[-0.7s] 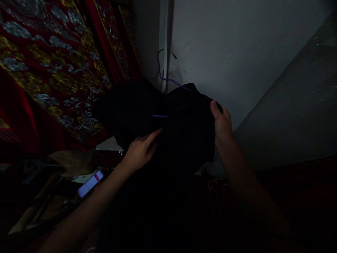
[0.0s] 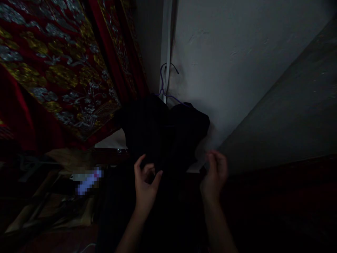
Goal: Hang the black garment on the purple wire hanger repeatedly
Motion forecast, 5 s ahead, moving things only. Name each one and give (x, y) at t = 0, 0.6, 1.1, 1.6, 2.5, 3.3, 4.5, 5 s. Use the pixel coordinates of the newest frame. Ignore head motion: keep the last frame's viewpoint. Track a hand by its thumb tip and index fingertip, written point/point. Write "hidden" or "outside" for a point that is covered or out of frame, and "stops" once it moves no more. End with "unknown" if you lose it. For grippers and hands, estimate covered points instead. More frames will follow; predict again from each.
black garment: (161, 169) (160, 170) (158, 170) (161, 169) (156, 176) (158, 205) (160, 176) (160, 177)
left hand: (160, 169)/(149, 157) (160, 176)/(162, 174) (165, 175)/(166, 180) (163, 128)/(166, 118) unknown
right hand: (207, 152)/(206, 152) (163, 171)/(164, 178) (169, 137)/(169, 142) (171, 113)/(172, 121) (169, 156)/(172, 164) (173, 152)/(165, 152) (201, 112)/(204, 103) unknown

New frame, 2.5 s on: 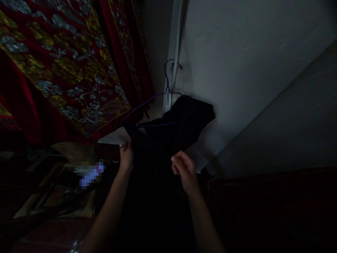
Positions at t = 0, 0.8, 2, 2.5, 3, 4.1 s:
black garment: (158, 176) (159, 205) (161, 175) (162, 176) (159, 174) (154, 190)
purple wire hanger: (167, 98) (167, 98) (170, 96) (169, 100) (167, 97) (138, 105)
right hand: (172, 155)/(174, 164) (176, 152)/(168, 152) (207, 112)/(210, 103) unknown

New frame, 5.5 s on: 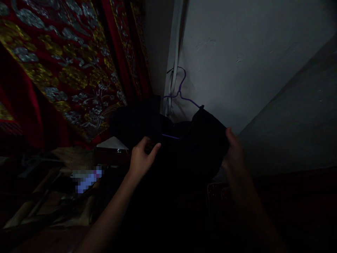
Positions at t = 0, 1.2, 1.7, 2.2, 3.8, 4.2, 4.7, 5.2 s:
black garment: (166, 176) (167, 176) (167, 173) (167, 170) (162, 174) (158, 188) (163, 207) (154, 195)
left hand: (161, 144)/(156, 145) (159, 165)/(158, 156) (164, 167)/(165, 161) (173, 170)/(176, 173) (124, 118)/(126, 121) (147, 146)/(145, 148) (167, 154)/(173, 150) (145, 176)/(144, 176)

